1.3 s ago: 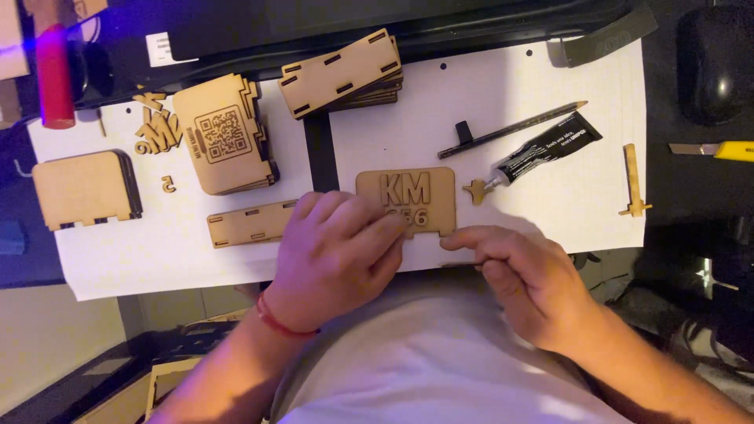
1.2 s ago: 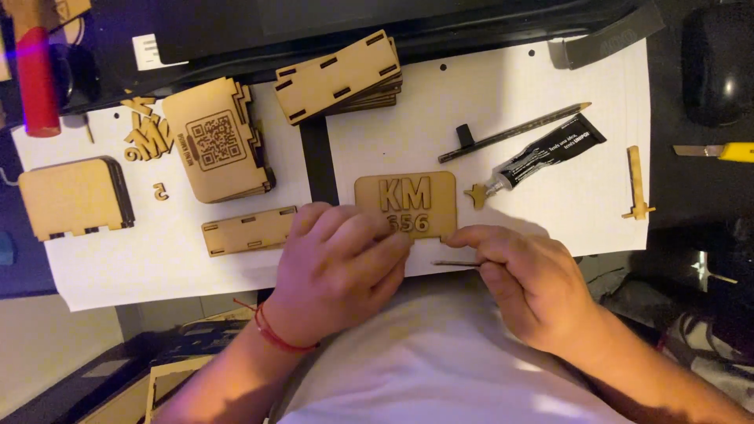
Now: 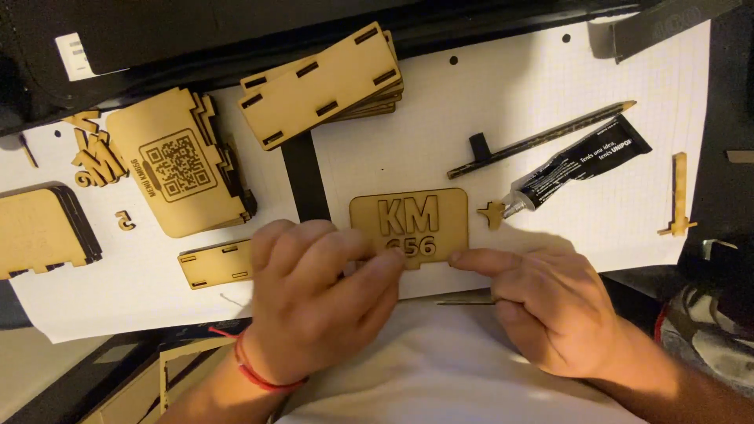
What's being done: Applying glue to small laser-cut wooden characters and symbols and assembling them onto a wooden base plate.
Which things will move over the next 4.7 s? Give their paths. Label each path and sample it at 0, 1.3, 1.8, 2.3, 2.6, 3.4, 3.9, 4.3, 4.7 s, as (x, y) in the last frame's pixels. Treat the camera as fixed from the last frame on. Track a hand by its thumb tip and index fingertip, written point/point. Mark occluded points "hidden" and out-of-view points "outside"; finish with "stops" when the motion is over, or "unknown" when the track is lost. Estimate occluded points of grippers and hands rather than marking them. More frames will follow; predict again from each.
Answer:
thin glue applicator stick: (467, 302) (460, 292) (461, 291) (468, 311) (444, 318) (455, 311) (445, 307) (441, 304) (496, 304)
left hand: (390, 256)/(396, 262) (428, 243)/(422, 243) (425, 243)/(422, 243) (386, 254)/(399, 256) (366, 256)/(372, 262) (387, 274)/(411, 259) (396, 271)/(425, 253) (398, 273)/(423, 252) (366, 257)/(390, 246)
right hand: (502, 289)/(504, 306) (494, 283)/(501, 299) (497, 282)/(502, 297) (502, 297)/(504, 308) (474, 304)/(483, 312) (490, 298)/(484, 299) (481, 289)/(484, 300) (475, 288)/(476, 294) (530, 308)/(518, 297)

